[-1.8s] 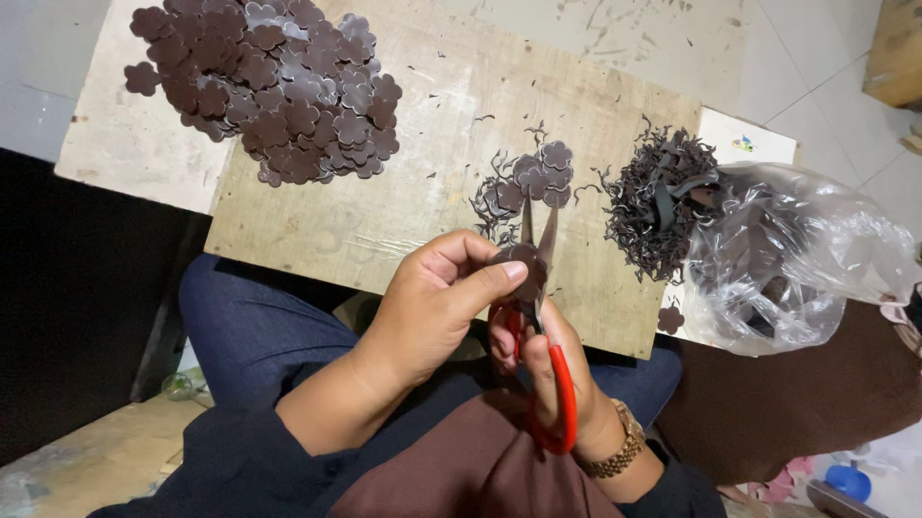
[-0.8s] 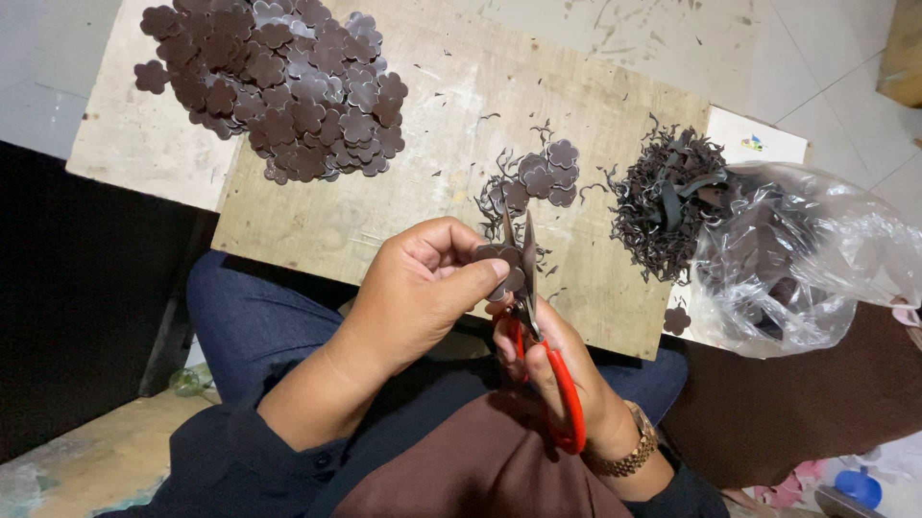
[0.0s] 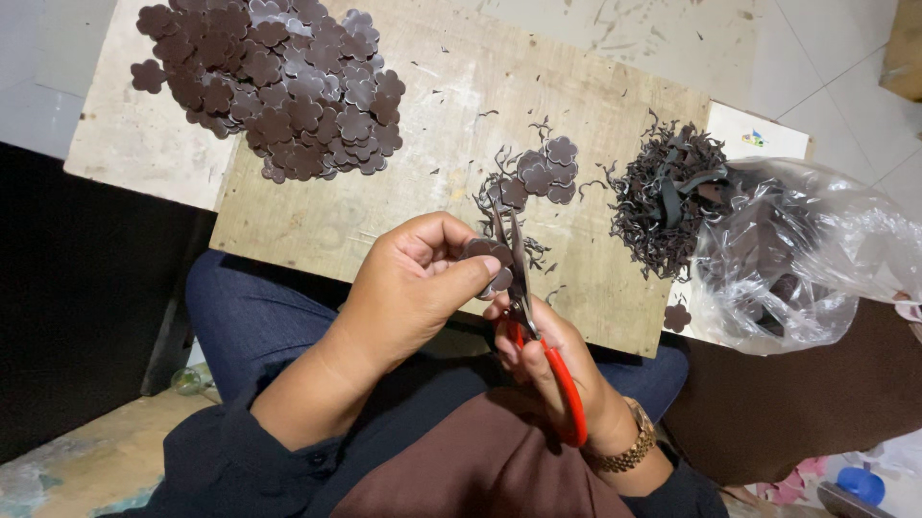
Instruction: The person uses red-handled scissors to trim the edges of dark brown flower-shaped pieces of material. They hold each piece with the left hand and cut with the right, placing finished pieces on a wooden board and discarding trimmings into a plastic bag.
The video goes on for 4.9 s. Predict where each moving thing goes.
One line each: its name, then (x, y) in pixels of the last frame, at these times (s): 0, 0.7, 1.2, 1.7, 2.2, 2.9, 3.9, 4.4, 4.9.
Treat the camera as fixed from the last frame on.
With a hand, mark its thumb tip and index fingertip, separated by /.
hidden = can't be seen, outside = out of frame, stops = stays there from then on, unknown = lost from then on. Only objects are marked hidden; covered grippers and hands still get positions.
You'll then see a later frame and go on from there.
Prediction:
dark brown flower-shaped piece: (487, 266) (477, 248) (486, 250) (486, 252) (482, 247) (485, 254) (480, 255) (485, 254) (493, 265)
left hand: (489, 264)/(487, 259) (485, 255)/(488, 247) (493, 262)/(487, 243) (496, 262)/(490, 243) (489, 259)/(476, 223) (491, 268)/(474, 225) (483, 262)/(462, 219) (487, 261)/(464, 222) (494, 273)/(486, 264)
right hand: (534, 344)/(489, 312) (505, 339)/(503, 279) (531, 349)/(488, 292) (529, 342)/(488, 297) (527, 340)/(489, 313) (532, 362)/(485, 312) (530, 346)/(485, 321) (531, 350)/(483, 314) (536, 358)/(482, 308)

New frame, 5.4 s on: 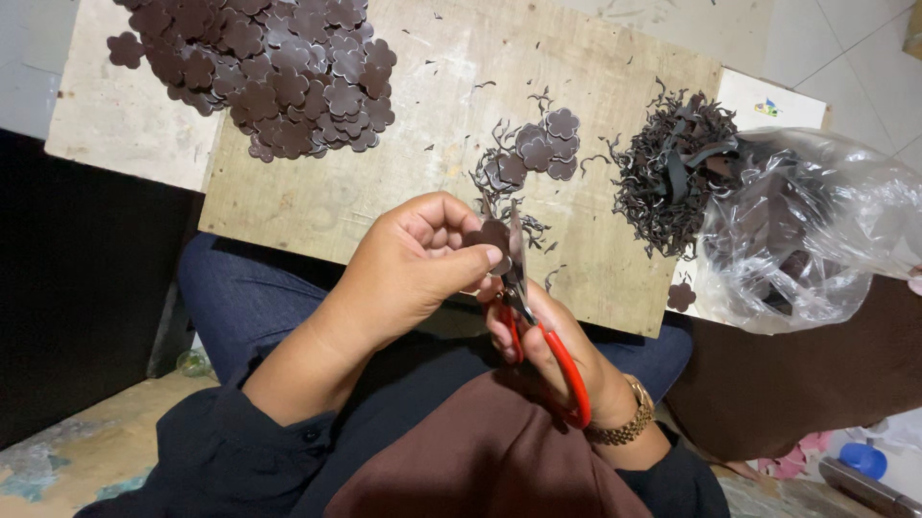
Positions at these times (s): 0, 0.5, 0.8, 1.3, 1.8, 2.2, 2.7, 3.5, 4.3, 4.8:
dark brown flower-shaped piece: (488, 245) (501, 252) (511, 263) (524, 258) (512, 254) (500, 249) (498, 252) (488, 241) (476, 230) (468, 221)
left hand: (491, 251)/(481, 242) (499, 252)/(496, 250) (507, 265)/(505, 268) (521, 260)/(510, 266) (504, 253)/(509, 248) (496, 242)/(501, 240) (496, 246)/(502, 241) (489, 237)/(489, 237) (488, 230)/(484, 228) (480, 229)/(477, 223)
right hand: (535, 334)/(480, 292) (547, 338)/(479, 291) (550, 333)/(487, 285) (540, 321)/(496, 273) (545, 318)/(495, 287) (537, 324)/(492, 275) (531, 325)/(492, 269) (526, 320)/(488, 276) (523, 318)/(484, 295) (513, 319)/(482, 299)

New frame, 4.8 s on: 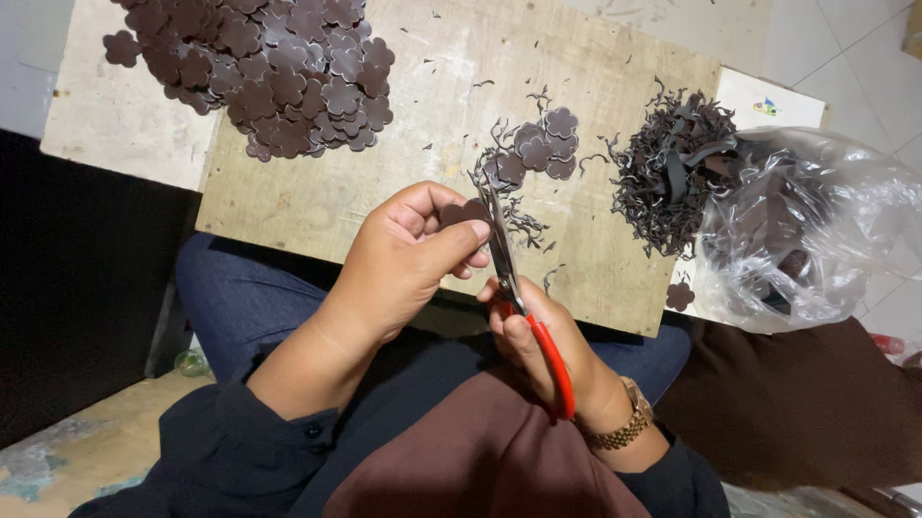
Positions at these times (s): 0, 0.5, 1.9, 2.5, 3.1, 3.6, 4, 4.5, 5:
dark brown flower-shaped piece: (467, 220) (464, 217) (474, 227) (479, 225) (480, 223) (485, 236) (488, 245) (492, 255) (503, 261)
left hand: (478, 228)/(476, 222) (476, 229)/(473, 208) (486, 239)/(471, 212) (484, 236)/(468, 213) (485, 231)/(471, 214) (491, 244)/(478, 233) (490, 251)/(478, 239) (494, 258)/(487, 251) (499, 260)/(488, 266)
right hand: (511, 319)/(481, 299) (516, 327)/(479, 284) (523, 322)/(479, 297) (523, 333)/(478, 287) (522, 323)/(479, 288) (526, 326)/(479, 293) (527, 337)/(472, 288) (529, 330)/(473, 292) (533, 332)/(474, 291)

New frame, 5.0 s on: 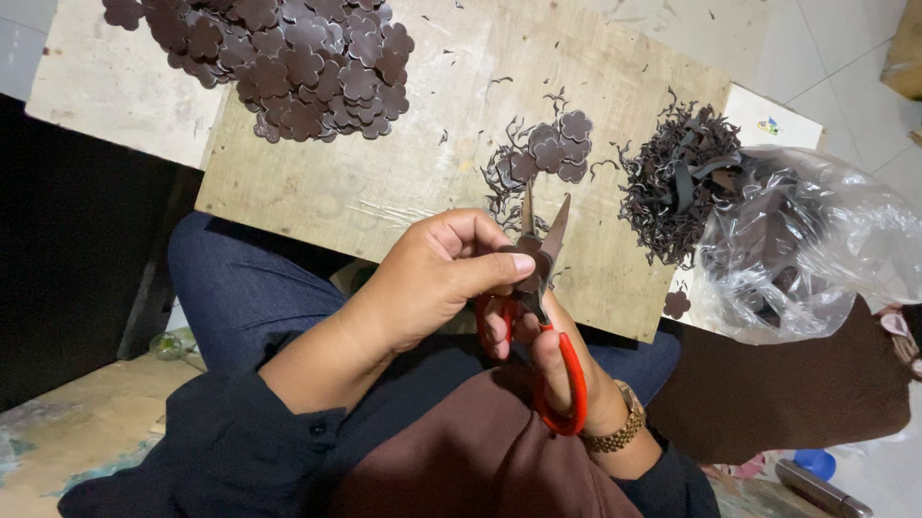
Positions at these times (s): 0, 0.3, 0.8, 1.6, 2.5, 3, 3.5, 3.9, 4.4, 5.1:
red-handled scissors: (533, 301) (536, 296) (547, 299) (540, 296) (534, 295) (540, 296) (537, 295) (531, 289) (542, 292) (564, 256)
dark brown flower-shaped piece: (524, 263) (531, 258) (541, 259) (525, 254) (492, 232) (504, 236) (501, 236) (491, 222) (488, 220) (448, 193)
left hand: (521, 262)/(509, 267) (528, 256)/(513, 263) (530, 246)/(524, 254) (522, 244)/(519, 246) (507, 235)/(509, 221) (516, 239)/(513, 234) (515, 238)/(514, 233) (507, 235)/(514, 223) (502, 234)/(504, 222) (446, 183)/(453, 185)
right hand: (555, 337)/(488, 291) (551, 326)/(497, 267) (576, 344)/(497, 282) (552, 323)/(498, 281) (522, 313)/(504, 274) (545, 324)/(498, 268) (544, 317)/(497, 277) (516, 306)/(501, 278) (538, 322)/(504, 264) (550, 272)/(569, 241)

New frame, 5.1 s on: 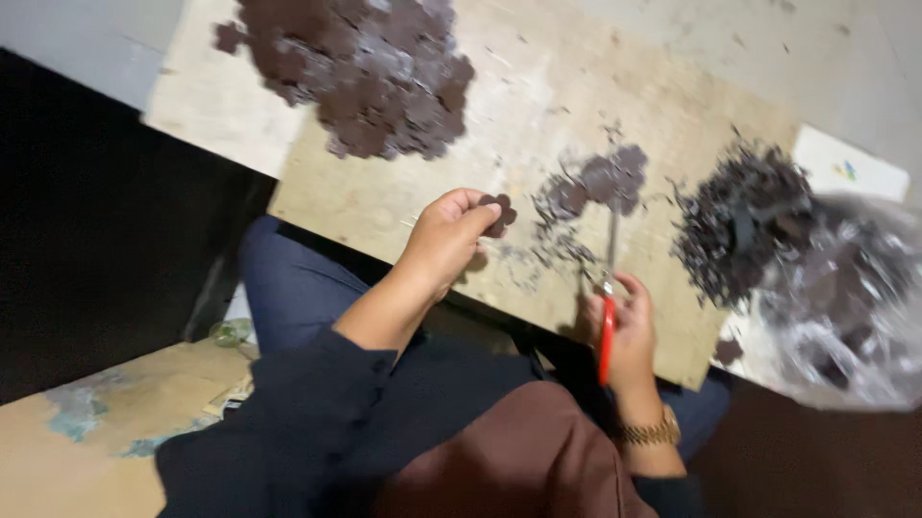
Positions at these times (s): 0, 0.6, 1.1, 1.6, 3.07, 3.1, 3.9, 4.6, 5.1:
red-handled scissors: (608, 288) (654, 279) (648, 266) (645, 259) (653, 263) (653, 263) (651, 258) (646, 257) (617, 274)
dark brown flower-shaped piece: (568, 196) (568, 196) (583, 198) (599, 201) (553, 182) (553, 183) (559, 201) (560, 197) (574, 206)
left hand: (495, 206)/(502, 209) (510, 245)/(480, 176) (598, 209)/(586, 150) (591, 207)/(593, 209) (513, 169)/(551, 169) (513, 170)/(551, 170) (541, 184)/(565, 190) (549, 186)/(572, 182) (561, 210)/(560, 195)
right hand: (592, 302)/(614, 273) (629, 280)/(667, 261) (623, 277)/(668, 256) (618, 268)/(666, 248) (631, 279)/(670, 261) (631, 279)/(670, 261) (630, 276)/(669, 258) (624, 274)/(667, 254) (598, 294)/(629, 257)

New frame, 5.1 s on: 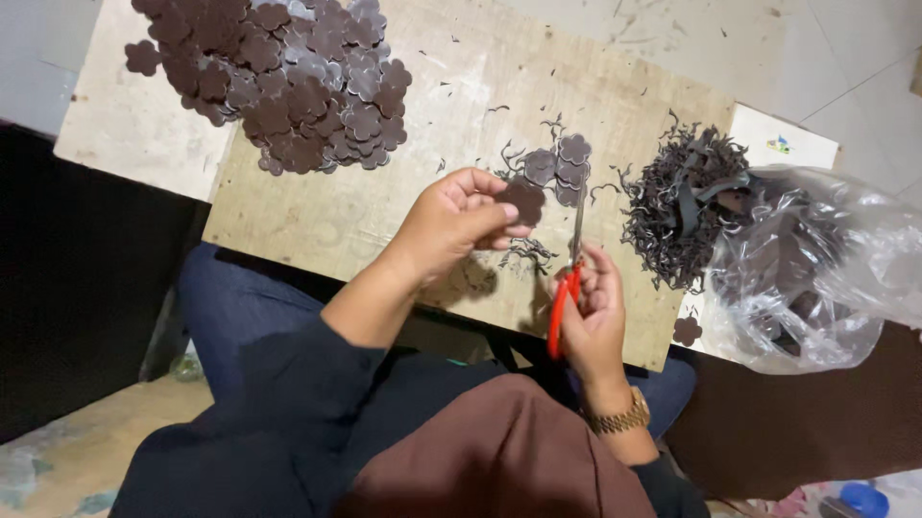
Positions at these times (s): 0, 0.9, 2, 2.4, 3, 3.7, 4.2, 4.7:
red-handled scissors: (573, 266) (584, 327) (581, 320) (581, 320) (568, 320) stops
dark brown flower-shaped piece: (520, 203) (568, 250) (569, 246) (565, 245) (552, 239) (538, 239) (540, 247) (536, 248)
left hand: (509, 209)/(507, 194) (570, 256)/(545, 249) (573, 254)/(548, 253) (569, 255)/(542, 248) (554, 247)/(532, 241) (540, 244)/(524, 233) (543, 257)/(525, 246) (542, 256)/(524, 245)
right hand: (557, 289)/(584, 249) (614, 390)/(539, 292) (602, 367)/(537, 297) (591, 352)/(536, 302) (580, 349)/(532, 305) (568, 350)/(523, 314) (573, 353)/(519, 308) (573, 344)/(523, 311)

